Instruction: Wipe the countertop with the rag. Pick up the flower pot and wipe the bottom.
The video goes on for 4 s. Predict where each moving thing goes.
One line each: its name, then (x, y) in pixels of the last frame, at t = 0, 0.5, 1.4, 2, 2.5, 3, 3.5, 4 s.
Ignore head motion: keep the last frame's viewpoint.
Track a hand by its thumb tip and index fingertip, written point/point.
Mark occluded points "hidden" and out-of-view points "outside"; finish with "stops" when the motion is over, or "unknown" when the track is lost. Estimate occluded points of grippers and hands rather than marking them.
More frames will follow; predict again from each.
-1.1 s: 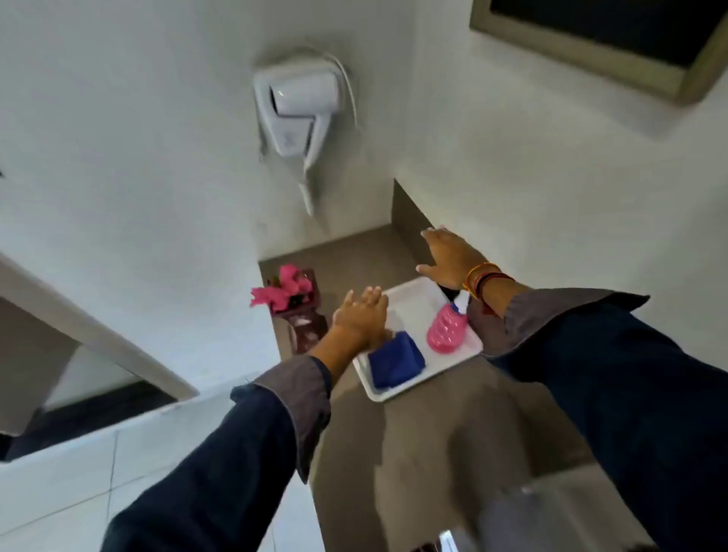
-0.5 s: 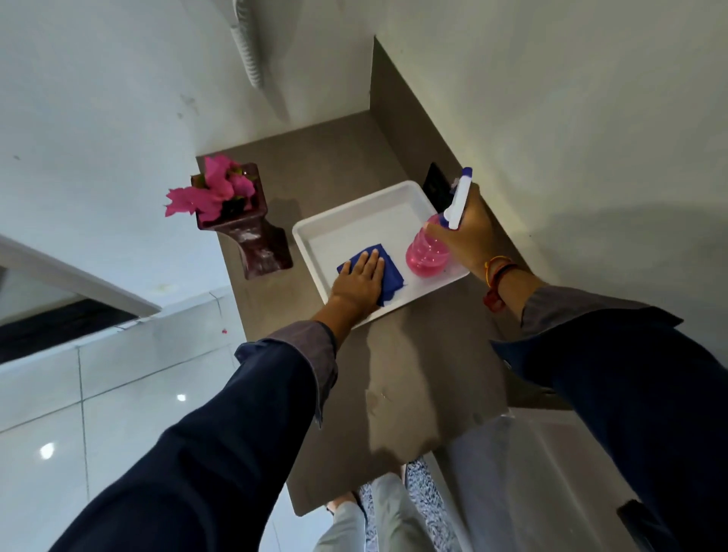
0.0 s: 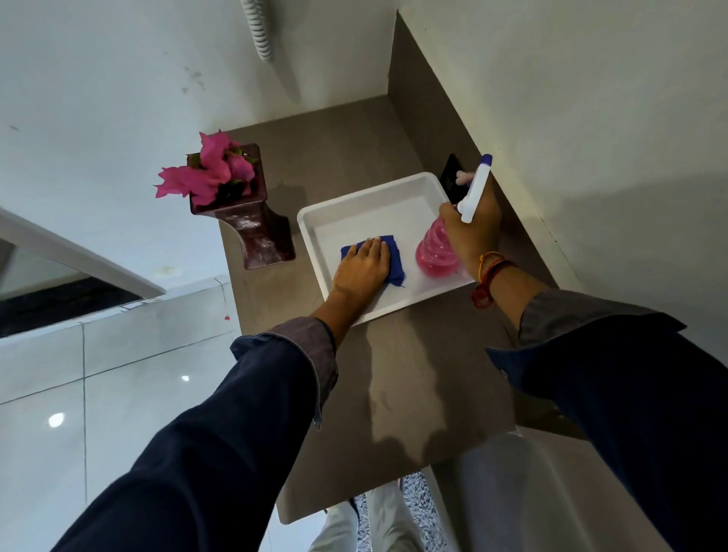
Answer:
blue rag: (378, 259) (284, 277) (162, 354) (244, 295) (255, 283) (205, 259) (213, 230) (199, 222)
pink spray bottle: (444, 239) (368, 291) (291, 391) (425, 243) (432, 256) stops
maroon flower pot with pink flowers: (243, 211) (243, 211) (243, 211) (243, 211) (243, 211) (243, 211) (229, 196) (228, 193)
left hand: (376, 268)/(379, 239) (272, 295)/(273, 253) (171, 370)/(166, 343) (253, 312)/(245, 280) (261, 295)/(252, 260) (245, 264)/(229, 262) (252, 244)/(232, 236) (239, 223)/(197, 215)
right hand: (442, 204)/(468, 182) (345, 197)/(347, 208) (226, 302)/(251, 329) (409, 187)/(423, 169) (428, 248)/(448, 260) (253, 213)/(240, 129) (229, 220)/(219, 159) (229, 225)/(229, 173)

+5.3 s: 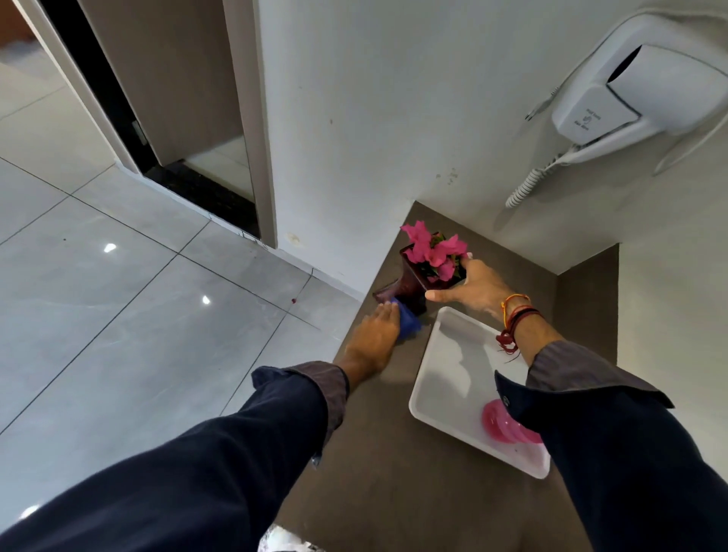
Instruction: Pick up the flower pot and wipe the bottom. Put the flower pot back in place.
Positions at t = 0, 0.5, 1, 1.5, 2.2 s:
blue rag: (403, 320) (393, 314) (388, 308) (402, 345) (469, 379)
left hand: (396, 328)/(395, 306) (398, 331)/(389, 302) (391, 324)/(384, 297) (404, 350)/(401, 338) (466, 393)/(460, 345)
right hand: (426, 297)/(440, 272) (426, 296)/(439, 271) (425, 294)/(444, 260) (432, 298)/(456, 244) (483, 369)/(472, 366)

